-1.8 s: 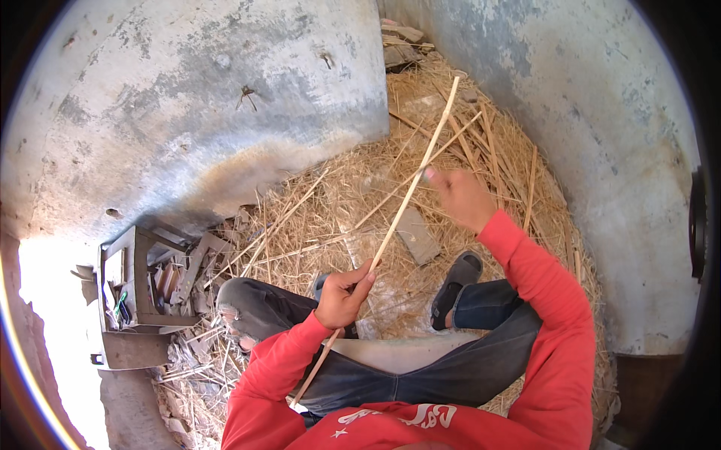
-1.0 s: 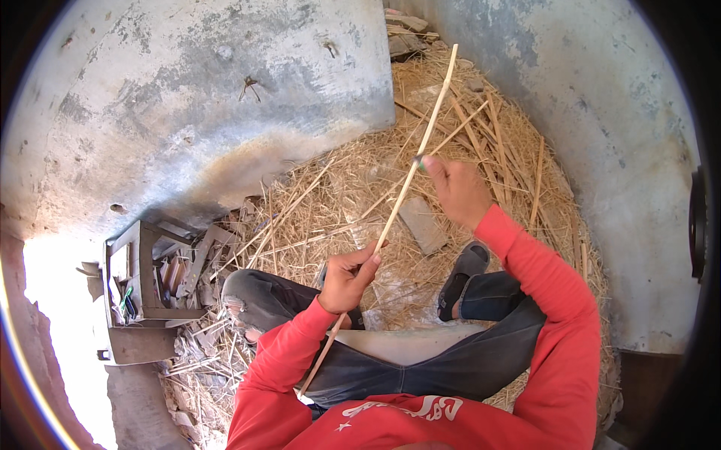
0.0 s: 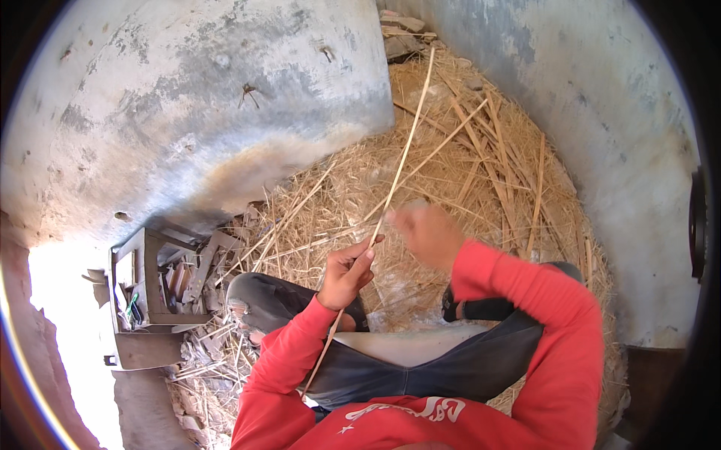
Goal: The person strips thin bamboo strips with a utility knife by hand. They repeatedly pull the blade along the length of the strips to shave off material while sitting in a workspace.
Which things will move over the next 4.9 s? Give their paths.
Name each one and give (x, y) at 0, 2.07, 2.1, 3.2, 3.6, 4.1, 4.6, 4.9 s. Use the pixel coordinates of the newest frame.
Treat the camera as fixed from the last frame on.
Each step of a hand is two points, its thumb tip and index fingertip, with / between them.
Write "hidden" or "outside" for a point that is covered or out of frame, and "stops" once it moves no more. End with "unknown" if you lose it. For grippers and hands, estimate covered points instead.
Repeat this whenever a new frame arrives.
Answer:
long thin bamboo strip: (380, 223) (397, 191) (395, 192) (409, 193) (370, 187) (397, 189) stops
green utility knife: hidden hidden hidden (398, 239) (396, 212) (398, 198) (386, 220) (413, 222)
left hand: (370, 254)/(381, 238) (372, 252)/(384, 234) (371, 252)/(384, 234) (384, 255)/(385, 229) (365, 240)/(362, 215) (380, 257)/(382, 235) (378, 245)/(379, 221) (379, 253)/(378, 225)
right hand: (392, 217)/(393, 215) (393, 211)/(416, 220) (393, 209)/(418, 219) (389, 254)/(387, 246) (390, 215)/(401, 225) (401, 199)/(410, 210) (384, 221)/(391, 230) (393, 208)/(417, 239)

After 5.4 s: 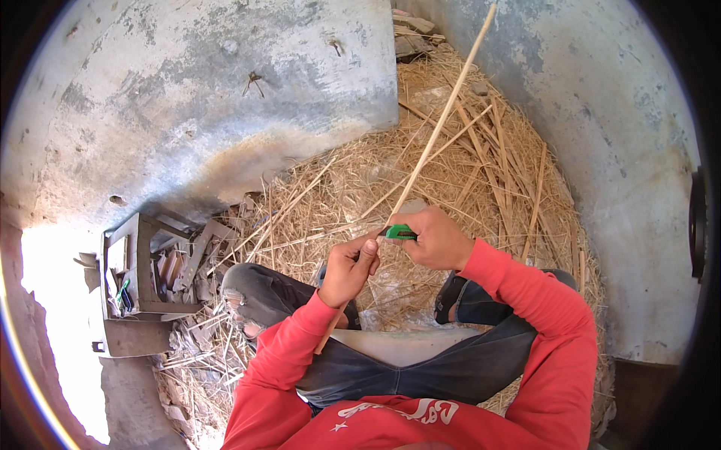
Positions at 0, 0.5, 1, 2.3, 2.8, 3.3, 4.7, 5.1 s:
long thin bamboo strip: (409, 187) (381, 182) (416, 185) (458, 235) (417, 230) (414, 235) (379, 233) (380, 233)
green utility knife: (401, 233) (405, 223) (430, 190) (542, 134) (492, 153) (484, 155) (399, 233) (392, 245)
left hand: (375, 240)/(385, 235) (364, 235)/(375, 225) (387, 256)/(397, 242) (404, 310)/(420, 297) (399, 265)/(414, 251) (398, 263)/(408, 248) (367, 255)/(383, 244) (365, 251)/(383, 241)
right hand: (394, 242)/(391, 235) (389, 244)/(393, 221) (402, 207)/(410, 211) (535, 107)/(523, 109) (469, 142)/(460, 146) (460, 138)/(455, 146) (389, 243)/(398, 235) (383, 250)/(389, 244)

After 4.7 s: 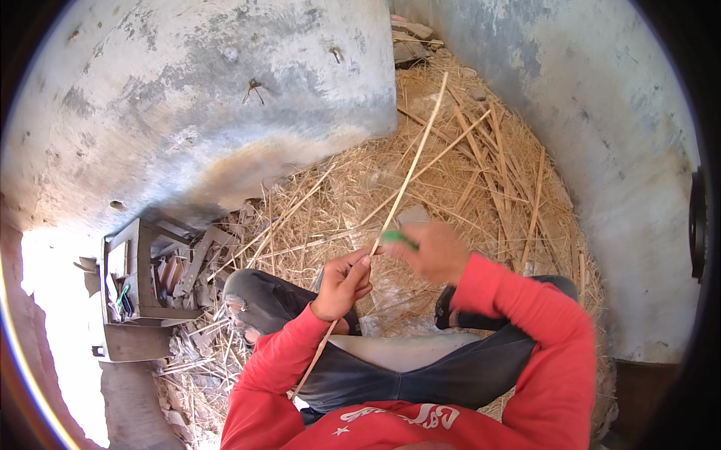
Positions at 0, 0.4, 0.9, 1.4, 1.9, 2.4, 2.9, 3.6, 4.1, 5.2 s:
long thin bamboo strip: (379, 240) (380, 239) (382, 237) (385, 239) (384, 232) (383, 236) (389, 237) (362, 234) (381, 236) (369, 240)
green utility knife: (399, 240) (392, 251) (416, 202) (428, 178) (409, 229) (396, 249) (420, 202) (424, 206) (391, 250) (399, 219)
right hand: (389, 249)/(398, 241) (383, 257)/(389, 250) (406, 205)/(415, 210) (421, 184)/(423, 179) (400, 237)/(406, 228) (385, 258)/(391, 241) (411, 215)/(417, 207) (412, 218)/(430, 210) (386, 259)/(399, 251) (393, 224)/(398, 214)

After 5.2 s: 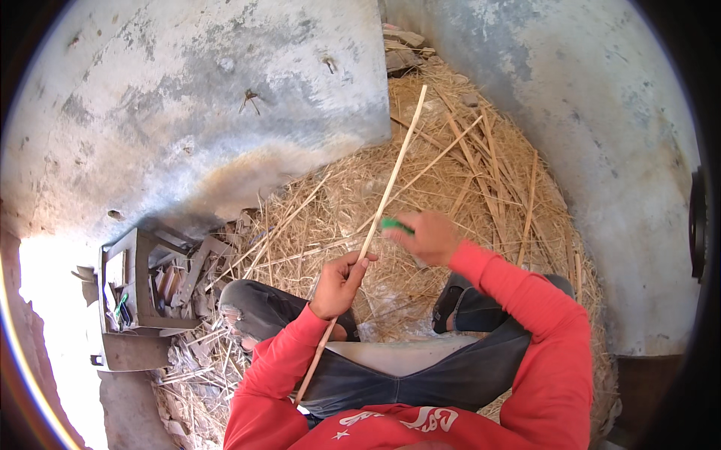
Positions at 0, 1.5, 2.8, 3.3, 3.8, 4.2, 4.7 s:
long thin bamboo strip: (366, 245) (379, 252) (364, 252) (371, 249) (372, 251) (379, 255) (383, 261)
green utility knife: (395, 225) (456, 152) (391, 224) (394, 239) (441, 177) (466, 151) (466, 155)
left hand: (367, 265)/(375, 261) (375, 274)/(373, 257) (362, 269)/(360, 251) (367, 276)/(365, 260) (367, 275)/(367, 257) (371, 281)/(373, 262) (374, 285)/(375, 266)
right hand: (390, 230)/(394, 219) (444, 151)/(449, 158) (383, 229)/(395, 229) (385, 248)/(394, 241) (432, 182)/(449, 177) (445, 160)/(459, 139) (450, 160)/(455, 153)

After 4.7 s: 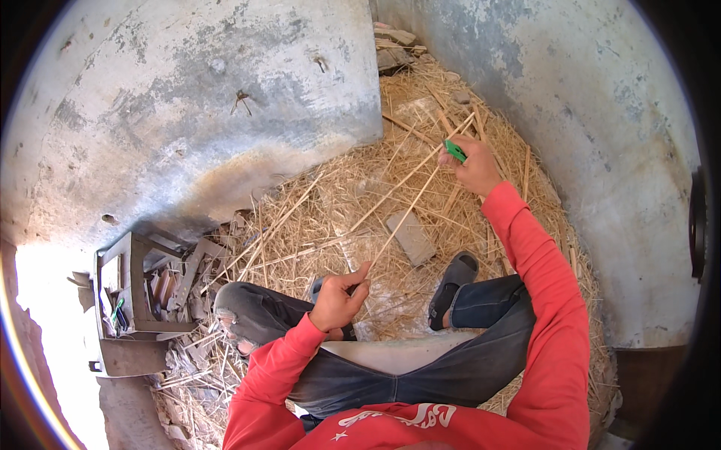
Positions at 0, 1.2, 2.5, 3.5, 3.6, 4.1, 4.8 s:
long thin bamboo strip: (376, 260) (374, 252) (376, 260) (373, 265) (380, 259) (378, 252) (365, 245)
green utility knife: (456, 152) (534, 116) (430, 181) (418, 193) (438, 171) (432, 175) hidden
left hand: (367, 284)/(368, 265) (369, 280)/(375, 261) (376, 282)/(372, 255) (373, 271)/(385, 253) (376, 275)/(386, 254) (369, 277)/(381, 258) (358, 269)/(370, 250)
right hand: (441, 157)/(445, 150) (509, 109)/(512, 113) (407, 195)/(414, 184) (395, 205)/(397, 208) (410, 178)/(411, 183) (423, 178)/(434, 189) (392, 211)/(400, 219)

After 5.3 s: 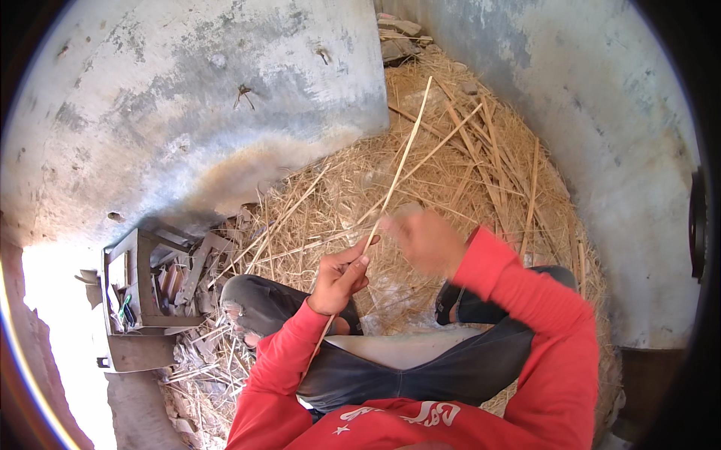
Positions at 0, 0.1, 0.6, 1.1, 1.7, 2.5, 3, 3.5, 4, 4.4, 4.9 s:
long thin bamboo strip: (373, 232) (372, 229) (381, 231) (386, 230) (422, 222) (397, 213) (390, 205) (409, 198) (409, 196) (411, 198) (403, 189)
green utility knife: hidden hidden (411, 161) (424, 179) (503, 126) (421, 175) (436, 150) (450, 127) (449, 130) (454, 124) (426, 154)
left hand: (366, 259)/(375, 237) (365, 255)/(375, 234) (369, 261)/(379, 239) (378, 262)/(387, 238) (381, 285)/(389, 260) (358, 280)/(372, 265) (356, 270)/(371, 258) (365, 270)/(380, 254) (368, 270)/(381, 254) (369, 270)/(382, 257) (368, 261)/(382, 247)
right hand: (389, 214)/(399, 221) (381, 228)/(393, 230) (409, 174)/(417, 183) (402, 182)/(410, 193) (482, 105)/(483, 121) (423, 174)/(440, 194) (411, 179)/(409, 177) (446, 133)/(445, 149) (453, 125)/(449, 144) (450, 132)/(448, 148) (429, 153)/(425, 161)

